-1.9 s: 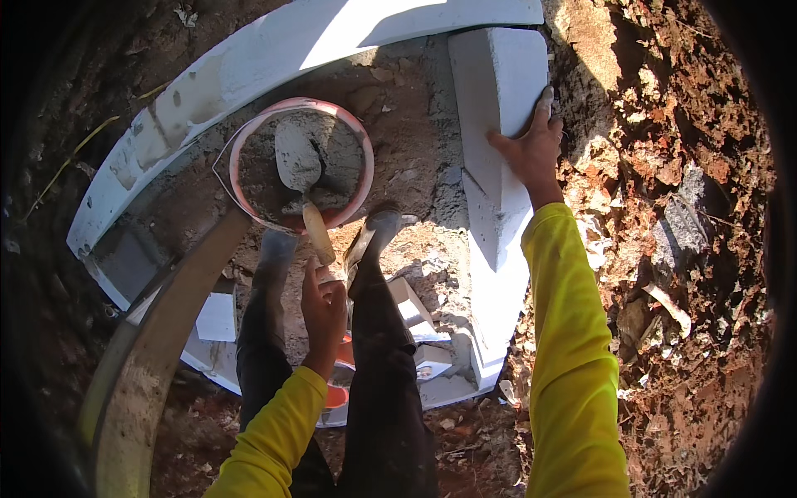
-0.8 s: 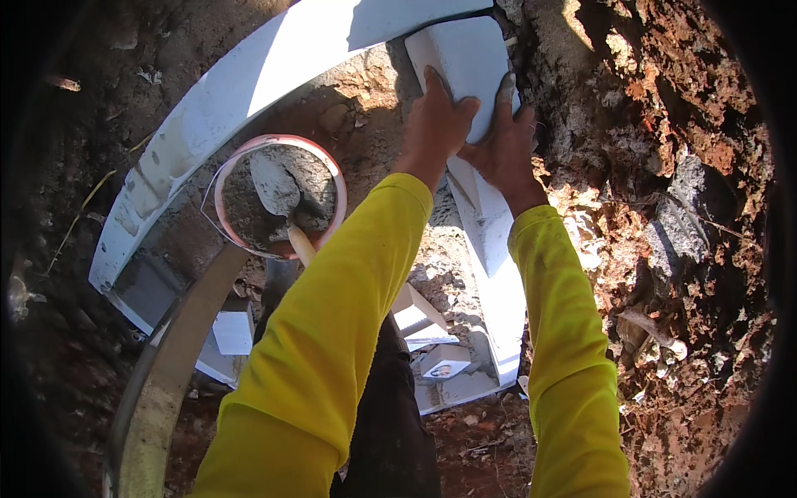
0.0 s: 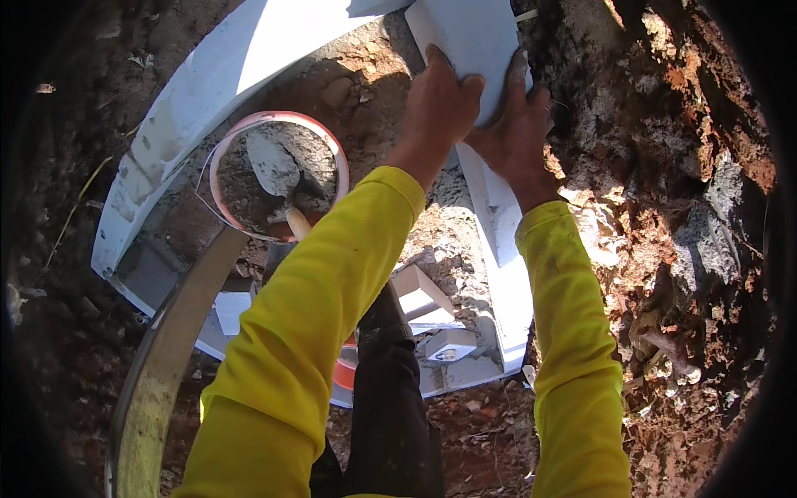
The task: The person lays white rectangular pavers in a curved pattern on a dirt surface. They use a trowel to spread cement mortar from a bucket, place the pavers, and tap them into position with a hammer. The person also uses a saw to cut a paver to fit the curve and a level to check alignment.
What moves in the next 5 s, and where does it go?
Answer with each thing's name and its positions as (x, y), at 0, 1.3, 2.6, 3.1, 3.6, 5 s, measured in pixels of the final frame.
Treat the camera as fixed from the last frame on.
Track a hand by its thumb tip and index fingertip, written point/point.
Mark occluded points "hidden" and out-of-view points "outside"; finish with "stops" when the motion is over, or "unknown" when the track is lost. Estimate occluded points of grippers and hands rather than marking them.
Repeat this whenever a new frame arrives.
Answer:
white rectangular paver block: (471, 62) (451, 49) (459, 53) (463, 93) (458, 88) (474, 68)
left hand: (478, 81)/(426, 52) (475, 86)/(430, 62) (459, 85)/(434, 62) (453, 82)/(441, 72) (461, 75)/(441, 64) (349, 265)/(318, 215)
right hand: (457, 123)/(522, 58) outside (547, 88)/(512, 139) (481, 135)/(467, 155) (578, 138)/(548, 162) (472, 148)/(517, 89)

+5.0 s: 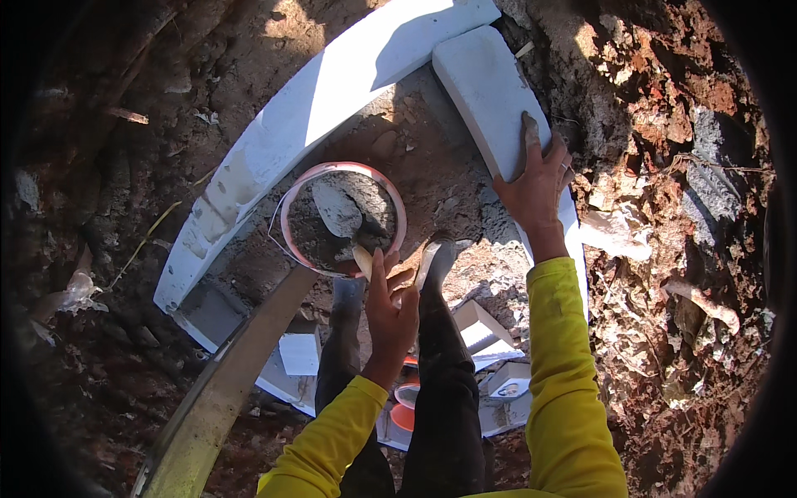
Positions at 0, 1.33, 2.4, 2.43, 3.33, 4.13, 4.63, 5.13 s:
white rectangular paver block: (492, 106) (452, 286) stops
trowel with wooden handle: (346, 228) (346, 228) (361, 319) (362, 326) (450, 388) outside (132, 233) (333, 162)
orange bucket of wet mortar: (408, 393) (408, 393) (408, 393) (408, 393) (425, 397) (409, 431) (286, 231) (269, 116)
left hand: (409, 289)/(379, 248) (338, 385)/(328, 355) (313, 408)/(316, 380) (312, 407)/(315, 379) (333, 411)/(349, 396) (380, 473)/(375, 444) (252, 321)/(210, 282) (179, 182)/(182, 171)
right hand: (503, 176)/(528, 116) (424, 327)/(468, 316) (358, 379)/(362, 367) (357, 386)/(365, 373) (433, 382)/(433, 383) outside (194, 438)/(213, 410) (290, 302)/(315, 258)

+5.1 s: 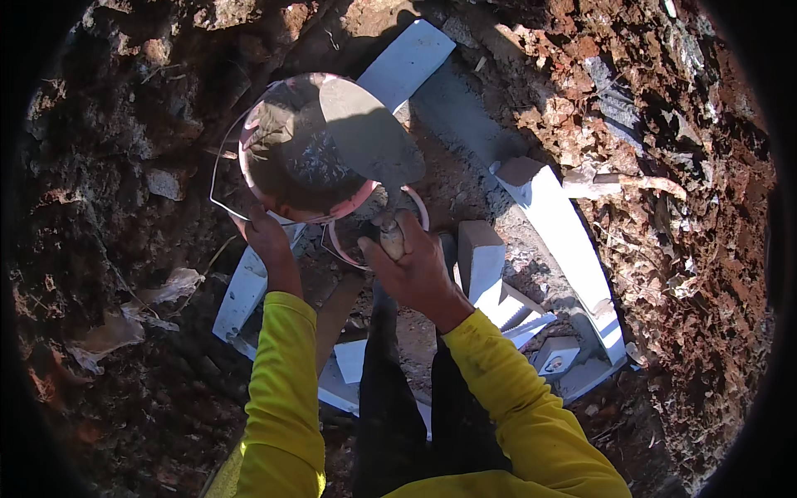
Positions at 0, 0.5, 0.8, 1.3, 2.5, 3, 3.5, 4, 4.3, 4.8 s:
trowel with wooden handle: (380, 162) (382, 157) (359, 171) (385, 206) (444, 110) (417, 114) (429, 114) (433, 182) (374, 164) (368, 212)
orange bucket of wet mortar: (314, 149) (323, 143) (324, 145) (330, 139) (309, 146) (302, 151) (307, 149) (329, 144) (339, 143) (352, 144)
left hand: (254, 202)/(253, 196) (274, 187)/(282, 184) (287, 187)/(294, 176) (256, 187)/(269, 188) (241, 194)/(248, 191) (237, 199)/(245, 196) (241, 199)/(248, 193) (259, 199)/(269, 194) (277, 198)/(285, 190) (280, 196)/(287, 190)
right hand: (366, 247)/(378, 219) (450, 176)/(444, 148) (416, 176)/(404, 155) (419, 234)/(421, 213) (433, 128)/(445, 119) (410, 148)/(423, 131) (421, 138)/(429, 127) (462, 227)/(472, 201) (428, 167)/(425, 152) (408, 245)/(403, 221)

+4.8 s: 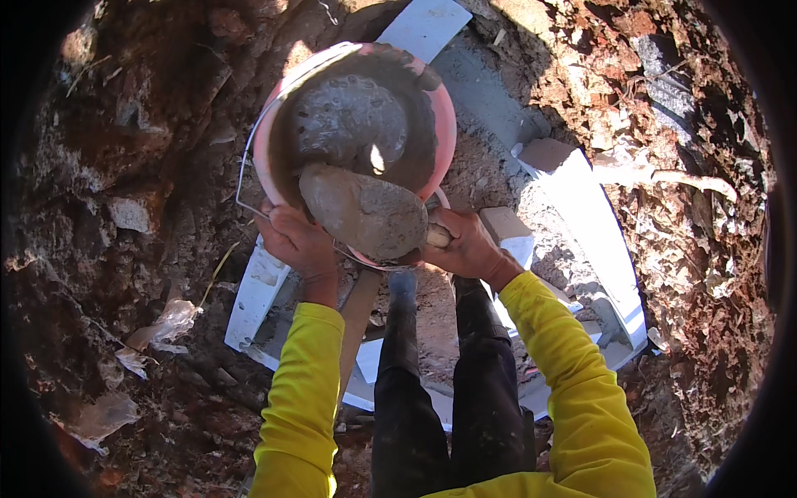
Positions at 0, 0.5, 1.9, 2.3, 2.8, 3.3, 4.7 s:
trowel with wooden handle: (380, 218) (503, 182) (514, 172) (506, 180) (368, 170) (448, 180) (358, 178)
orange bucket of wet mortar: (354, 139) (324, 138) (315, 140) (317, 142) (335, 141) (321, 145) (338, 140)
left hand: (274, 209)/(282, 199) (240, 203)/(249, 200) (236, 205)/(246, 199) (238, 210)/(251, 205) (268, 213)/(281, 209) (251, 214)/(264, 208) (260, 213)/(273, 209)
right hand: (428, 249)/(421, 221) (490, 186)/(485, 186) (502, 171)/(496, 170) (499, 191)/(494, 192) (420, 192)/(408, 174) (491, 237)/(487, 230) (406, 216)/(396, 198)

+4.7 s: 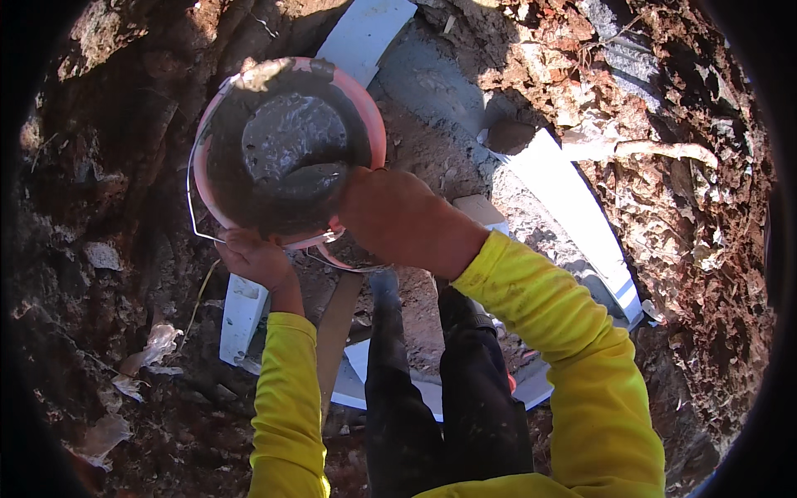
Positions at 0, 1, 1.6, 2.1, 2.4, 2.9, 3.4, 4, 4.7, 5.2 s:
white rectangular paver block: (483, 217) (483, 217) (483, 217) (483, 217) (483, 217) (484, 233) (496, 274) (455, 110) (463, 84) (450, 85)
trowel with wooden handle: (318, 187) (443, 167) (298, 191) stops
orange bucket of wet mortar: (289, 153) (272, 160) (275, 159) stops
small white paver chip: (483, 136) hidden hidden (476, 135) (453, 145) (412, 162) stops
left hand: (229, 230)/(242, 225) (217, 235)/(225, 228) (209, 233)/(217, 217) (287, 287)/(282, 286) (301, 294)/(291, 287) (358, 309)/(346, 298) (371, 341)/(356, 327) (402, 356)/(388, 345) (426, 354)/(412, 343) (430, 352)/(410, 341)
right hand: (365, 220)/(354, 203) (436, 224)/(437, 218) (479, 259)/(498, 244) (453, 144)/(478, 134) (446, 167)/(452, 163) (464, 283)/(511, 256) (499, 309)/(543, 260) (500, 149)/(536, 52) (485, 107)/(506, 51) (467, 104)/(478, 36)

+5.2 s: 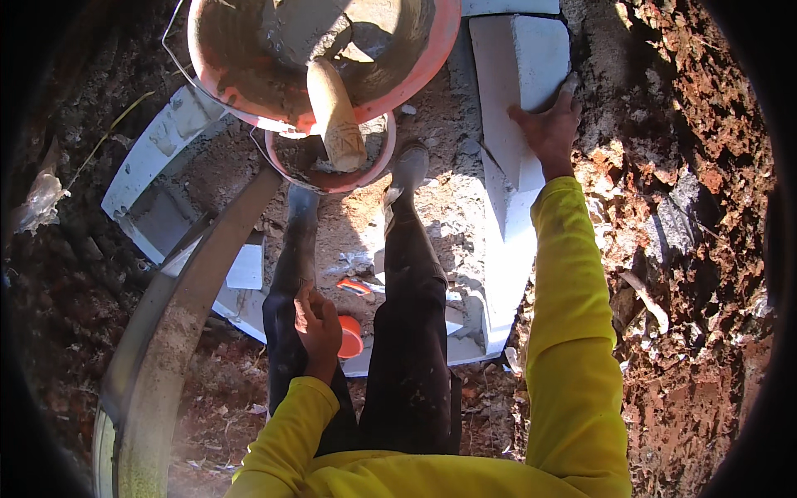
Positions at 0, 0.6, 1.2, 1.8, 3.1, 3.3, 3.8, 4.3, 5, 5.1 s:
white rectangular paver block: (518, 87) (508, 81) (524, 104) (516, 116) (524, 107) (524, 107) (519, 94) (522, 88) (510, 77) (513, 81)
hammer with red handle: hidden hidden hidden hidden hidden hidden (399, 340) (559, 246) (541, 206) (549, 208)
left hand: (325, 303)/(310, 283) (326, 293)/(311, 270) (516, 114)/(542, 72) (496, 109)/(524, 70) (512, 65)/(520, 8) (516, 68)/(504, 14) (516, 84)/(507, 68) (519, 97)/(498, 49) (511, 96)/(482, 48) (514, 101)/(486, 52)
right hand: (512, 110)/(573, 77) (498, 110)/(554, 80) (507, 165)/(556, 129) (500, 199)/(552, 185) (396, 294)/(403, 295) (400, 295)/(405, 296) (424, 335)/(431, 334) (538, 239)/(549, 230) (522, 205)/(536, 190) (525, 207)/(539, 193)

